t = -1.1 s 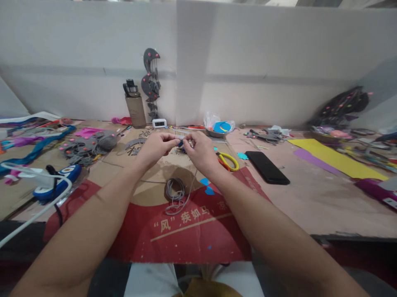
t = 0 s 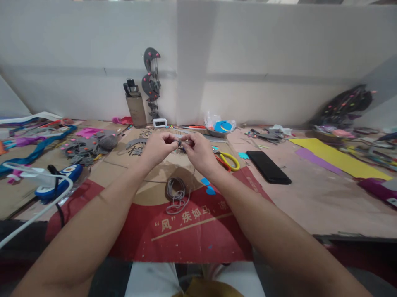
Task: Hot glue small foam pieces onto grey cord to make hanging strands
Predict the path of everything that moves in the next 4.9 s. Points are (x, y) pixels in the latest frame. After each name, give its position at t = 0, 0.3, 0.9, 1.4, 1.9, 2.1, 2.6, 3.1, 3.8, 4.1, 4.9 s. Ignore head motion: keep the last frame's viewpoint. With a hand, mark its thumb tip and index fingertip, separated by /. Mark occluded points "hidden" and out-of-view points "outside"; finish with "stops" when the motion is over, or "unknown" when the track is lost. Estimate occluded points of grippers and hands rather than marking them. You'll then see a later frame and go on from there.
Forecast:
small blue foam piece: (180, 143) (182, 144) (179, 144) (167, 132) (143, 121) (147, 123) (158, 128) (164, 130) stops
blue hot glue gun: (185, 150) (185, 150) (185, 150) (185, 150) (185, 150) (185, 150) (191, 150) (205, 131) (189, 135) stops
left hand: (177, 144)/(178, 145) (182, 145)/(182, 146) (178, 146)/(179, 146) (166, 131)/(164, 131) (141, 122)/(137, 122) (145, 122)/(141, 122) (157, 127)/(153, 128) (164, 130)/(161, 133) (165, 131)/(159, 135) (166, 132)/(163, 134) (165, 131)/(159, 135)
right hand: (184, 143)/(181, 141) (186, 142)/(183, 143) (184, 144)/(181, 139) (175, 150)/(171, 153) (185, 145)/(175, 140) (197, 138)/(188, 139) (196, 155)/(200, 155) (201, 143)/(200, 132) (191, 148)/(188, 143) stops

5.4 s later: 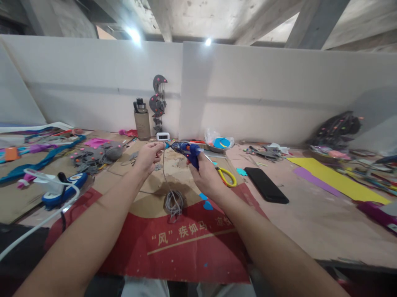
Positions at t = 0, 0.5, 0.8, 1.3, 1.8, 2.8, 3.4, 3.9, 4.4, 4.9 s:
small blue foam piece: (167, 145) (169, 143) (173, 148) (176, 148) (178, 150) (181, 151) (183, 155) (178, 153) (182, 155) (180, 156)
blue hot glue gun: (189, 151) (193, 164) (184, 166) stops
left hand: (169, 145)/(163, 148) (168, 145)/(167, 145) (171, 149)/(172, 152) (175, 148)/(175, 148) (177, 150)/(174, 151) (181, 152)/(178, 151) (182, 154)/(182, 153) (177, 151)/(175, 152) (181, 154)/(181, 156) (179, 154)/(179, 157)
right hand: (192, 164)/(189, 160) (196, 170)/(199, 169) (183, 155)/(187, 151) (179, 151)/(180, 153) (181, 151)/(182, 155) (183, 151)/(184, 152) (186, 154)/(185, 156) (179, 155)/(180, 153) (186, 153)/(185, 156) (182, 155)/(183, 157)

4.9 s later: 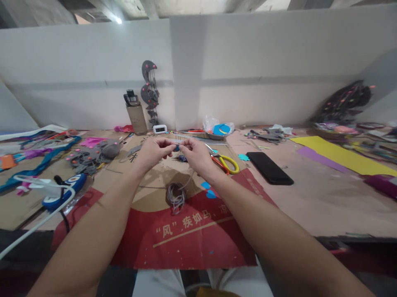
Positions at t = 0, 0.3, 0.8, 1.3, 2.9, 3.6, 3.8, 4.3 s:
small blue foam piece: (177, 148) (160, 135) (134, 125) (148, 128) (160, 132) (165, 135) (170, 136) (175, 140)
blue hot glue gun: (181, 158) (184, 157) (188, 156) (190, 155) (180, 135) (186, 151) (183, 156) (183, 156)
left hand: (176, 146)/(176, 149) (158, 137)/(159, 138) (132, 125)/(131, 129) (147, 129)/(146, 132) (159, 132)/(159, 134) (163, 134)/(163, 137) (168, 136)/(168, 138) (172, 140)/(172, 142)
right hand: (179, 146)/(180, 148) (170, 153)/(169, 158) (169, 153)/(171, 159) (193, 159)/(195, 158) (179, 147)/(180, 143) (188, 156)/(196, 157) (190, 146)/(196, 147) (180, 144)/(182, 144)

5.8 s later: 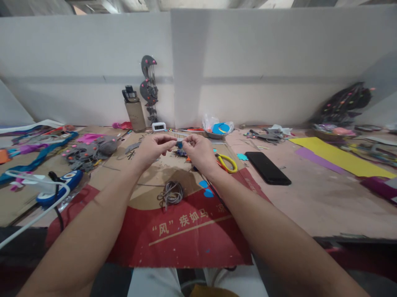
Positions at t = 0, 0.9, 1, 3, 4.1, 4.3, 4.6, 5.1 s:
small blue foam piece: (179, 144) (177, 147) (178, 147) (119, 120) (159, 128) stops
blue hot glue gun: (183, 154) hidden hidden (201, 133) (184, 135) stops
left hand: (176, 143)/(178, 142) (176, 147)/(176, 147) (178, 148)/(179, 146) (118, 121)/(117, 120) (160, 128)/(158, 129) stops
right hand: (184, 142)/(182, 145) (180, 145)/(179, 148) (181, 144)/(180, 148) (197, 146)/(195, 141) (182, 148)/(181, 145) stops

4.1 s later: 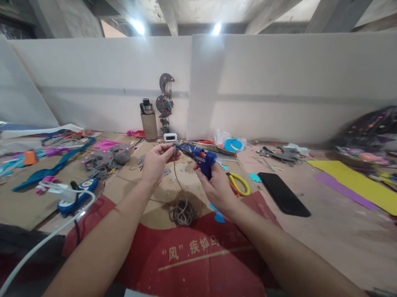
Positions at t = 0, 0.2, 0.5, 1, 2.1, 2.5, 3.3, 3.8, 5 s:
small blue foam piece: (176, 146) (176, 147) (176, 147) (176, 147) (176, 147) (175, 147) (179, 152) (181, 152) (182, 156)
left hand: (177, 147)/(175, 146) (177, 148)/(177, 147) (177, 147)/(177, 147) (177, 148)/(176, 147) (177, 148)/(176, 147) (175, 147)/(174, 146) (176, 153)/(178, 151) (183, 153)/(182, 153) (182, 156)/(181, 157)
right hand: (198, 169)/(196, 164) (197, 170)/(196, 164) (197, 170)/(197, 165) (197, 170)/(196, 162) (198, 171)/(197, 166) (201, 168)/(203, 159) (178, 160)/(188, 153) (184, 154)/(184, 155) (185, 153)/(184, 155)

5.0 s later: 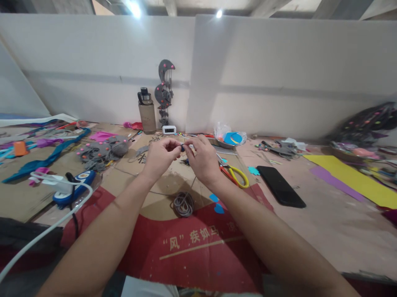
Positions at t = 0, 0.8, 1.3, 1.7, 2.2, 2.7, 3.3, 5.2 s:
small blue foam piece: (182, 148) (184, 151) (182, 151) (176, 145) (151, 135) (146, 133) (140, 131) (167, 141)
bundle of grey cord: (183, 205) (183, 204) (183, 204) (183, 204) (185, 203) (187, 207) (191, 212) (183, 204)
blue hot glue gun: hidden (188, 163) (188, 163) (188, 163) (188, 163) (188, 163) (188, 163) (198, 162)
left hand: (183, 148)/(182, 149) (182, 150)/(182, 152) (179, 151)/(182, 151) (175, 144)/(173, 145) (150, 134)/(148, 135) unknown
right hand: (186, 145)/(184, 147) (187, 148)/(187, 150) (185, 151)/(184, 150) (184, 153)/(183, 148) (180, 152)/(178, 156) (162, 191)/(155, 199) (165, 253)/(182, 239) (203, 170)/(204, 169)

